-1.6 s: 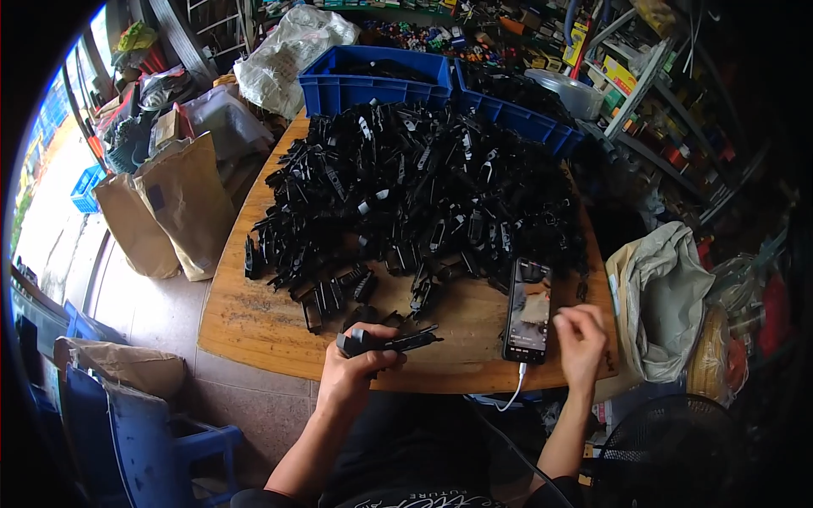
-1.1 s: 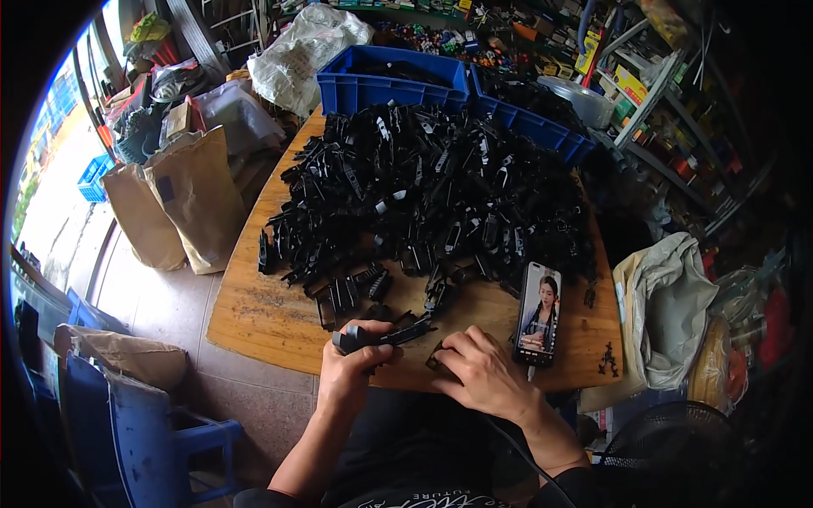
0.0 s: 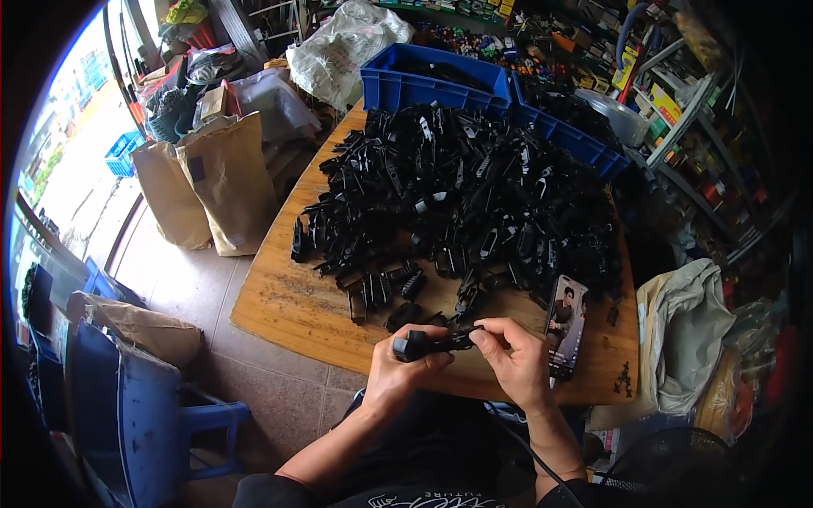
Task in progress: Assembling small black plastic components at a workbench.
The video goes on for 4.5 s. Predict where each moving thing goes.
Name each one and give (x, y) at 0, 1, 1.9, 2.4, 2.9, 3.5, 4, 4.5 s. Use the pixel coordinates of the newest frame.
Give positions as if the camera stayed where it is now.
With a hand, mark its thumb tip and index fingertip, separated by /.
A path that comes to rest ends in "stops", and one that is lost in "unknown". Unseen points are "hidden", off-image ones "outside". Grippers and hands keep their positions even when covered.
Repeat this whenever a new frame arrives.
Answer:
black plastic clip assemblies: (426, 343) (386, 325) (407, 326) (414, 334) (426, 353) (403, 345) (415, 350) (406, 343)
small black plastic piece: hidden hidden (445, 368) (459, 349) (461, 352) hidden hidden hidden
black plastic clip lever: hidden hidden (477, 305) (477, 305) (477, 305) (470, 303) (463, 315) (443, 328)
left hand: (447, 359)/(439, 333) (395, 337)/(392, 310) (420, 342)/(416, 312) (428, 354)/(426, 316) (447, 364)/(441, 335) (394, 342)/(402, 322) (432, 346)/(433, 332) (421, 344)/(415, 329)
right hand: (477, 334)/(482, 326) (480, 319)/(478, 300) (465, 356)/(472, 336) (469, 355)/(465, 348) (468, 354)/(467, 346) (474, 317)/(481, 310) (472, 336)/(467, 325) (588, 309)/(593, 305)

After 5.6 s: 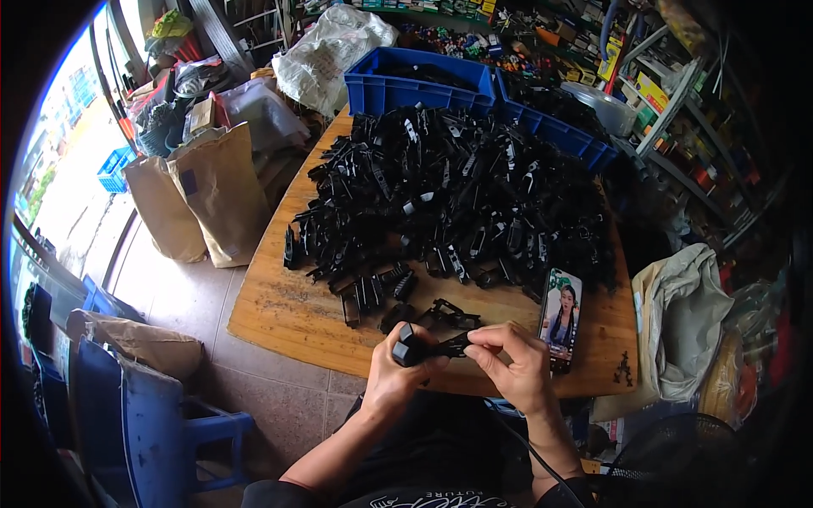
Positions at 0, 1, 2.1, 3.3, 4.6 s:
black plastic clip assemblies: (423, 348) (410, 341) (408, 340) hidden hidden
left hand: (447, 362)/(427, 343) (429, 353)/(412, 332) (427, 344)/(416, 324) (386, 230)/(395, 221) (426, 342)/(430, 314)
right hand: (469, 350)/(475, 329) (475, 361)/(476, 350) (444, 367)/(458, 350) (582, 348)/(580, 344) (590, 333)/(596, 326)

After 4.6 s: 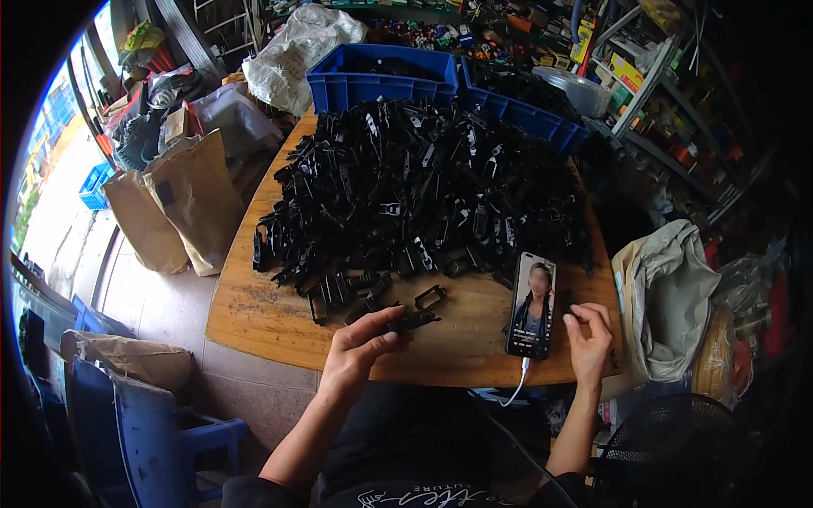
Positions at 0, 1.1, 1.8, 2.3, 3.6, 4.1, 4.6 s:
black plastic clip assemblies: (409, 323) (391, 324) (417, 346) (404, 342) (383, 327) (400, 335) (429, 362)
black plastic rectangular frame: (431, 298) (430, 299) (435, 344) hidden hidden hidden hidden
left hand: (397, 335)/(401, 307) (386, 336)/(386, 313) (413, 357)/(422, 325) (384, 338)/(393, 325) (388, 334)/(389, 319) (412, 348)/(407, 326) (442, 369)/(435, 349)
right hand: (571, 317)/(577, 310) (437, 311)/(434, 294) (440, 355)/(446, 334) (417, 351)/(415, 332) (581, 296)/(588, 289) (542, 321)/(548, 309) (458, 343)/(459, 328)

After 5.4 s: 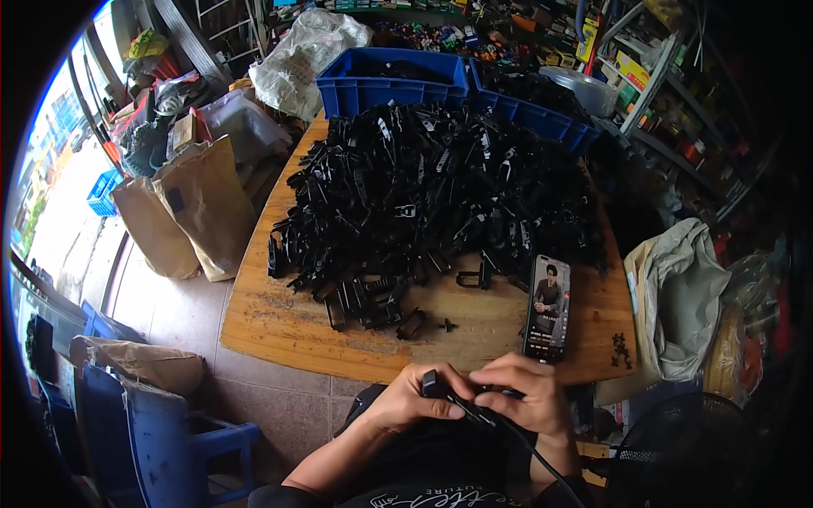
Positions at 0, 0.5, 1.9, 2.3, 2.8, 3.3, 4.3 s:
black plastic clip assemblies: (451, 395) (411, 333) (416, 344) (415, 353) (349, 336) (305, 313) (356, 244)
black plastic rectangular frame: (470, 278) (470, 278) (446, 342) (446, 358) hidden hidden hidden
left hand: (457, 412)/(459, 390) (422, 344)/(416, 325) (429, 359)/(432, 326) (432, 357)/(427, 339) (325, 316)/(345, 307) (321, 301)/(319, 299) (373, 257)/(370, 239)
right hand: (487, 395)/(489, 373) (496, 328)/(502, 324) (452, 360)/(458, 329) (459, 371)/(455, 341) (450, 370)/(451, 343) (612, 346)/(615, 342) (616, 282)/(620, 274)

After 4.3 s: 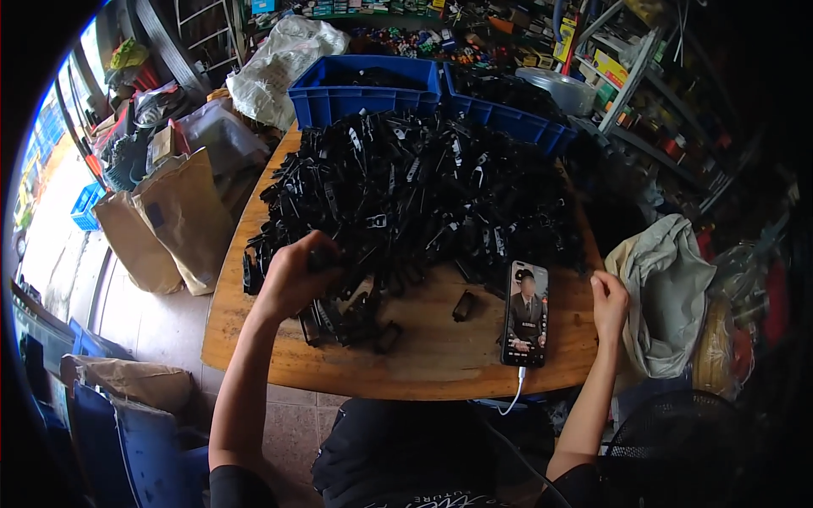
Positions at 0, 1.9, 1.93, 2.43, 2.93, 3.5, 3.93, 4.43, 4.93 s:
black plastic clip assemblies: (323, 260) (373, 343) (374, 344) (372, 357) (353, 347) (383, 355) (374, 361) (361, 363) (353, 353)
black plastic rectangular frame: (465, 306) (465, 306) (465, 306) (465, 306) (417, 348) (408, 354) (406, 365) hidden hidden
left hand: (340, 272)/(336, 254) (390, 345)/(378, 331) (394, 347)/(380, 332) (392, 360)/(380, 345) (371, 358)/(356, 333) (396, 367)/(386, 341) (393, 370)/(370, 348) (346, 346)/(359, 334) (324, 326)/(365, 313)
right hand: (592, 281)/(596, 273) (439, 328)/(437, 321) (436, 329)/(437, 322) (422, 341)/(427, 310) (433, 353)/(427, 333) (420, 365)/(419, 343) (419, 381)/(417, 349) (589, 242)/(591, 233) (595, 284)/(593, 278)

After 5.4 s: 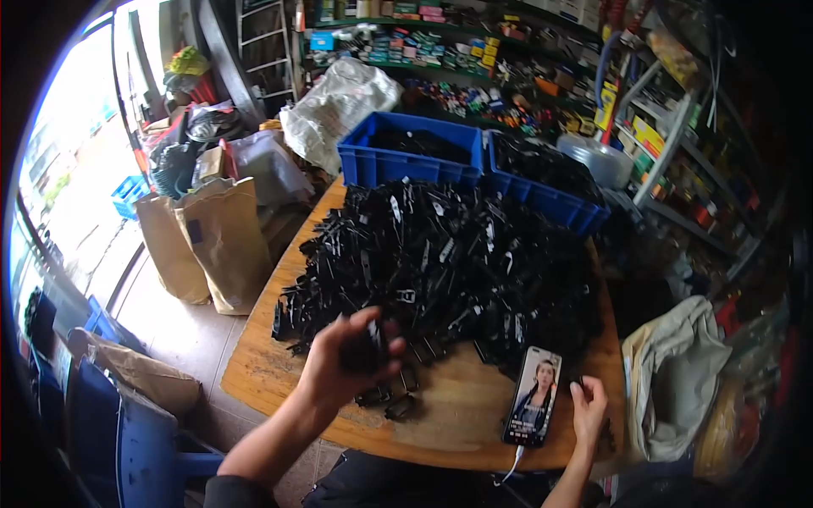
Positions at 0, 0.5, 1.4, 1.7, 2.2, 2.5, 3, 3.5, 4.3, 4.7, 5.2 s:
black plastic clip body: hidden hidden hidden hidden (400, 383) (401, 417) (410, 413) (388, 400) (409, 421) (404, 421) (385, 423)
left hand: (350, 313)/(375, 306) (411, 194)/(416, 186) (397, 316)/(394, 309) (388, 331)/(389, 321) (391, 388)/(387, 381) (392, 407)/(399, 404) (404, 430)/(409, 396) (378, 415)/(384, 388) (394, 429)/(412, 401) (394, 429)/(404, 396) (376, 426)/(381, 405)
right hand: (576, 385)/(581, 382) (591, 380)/(591, 377) (591, 379)/(589, 373) (590, 378)/(588, 373) (514, 422)/(514, 412) (412, 431)/(419, 419) (418, 410)/(428, 402) (434, 410)/(430, 389) (425, 445)/(432, 420) (418, 441)/(414, 422) (402, 440)/(404, 425)

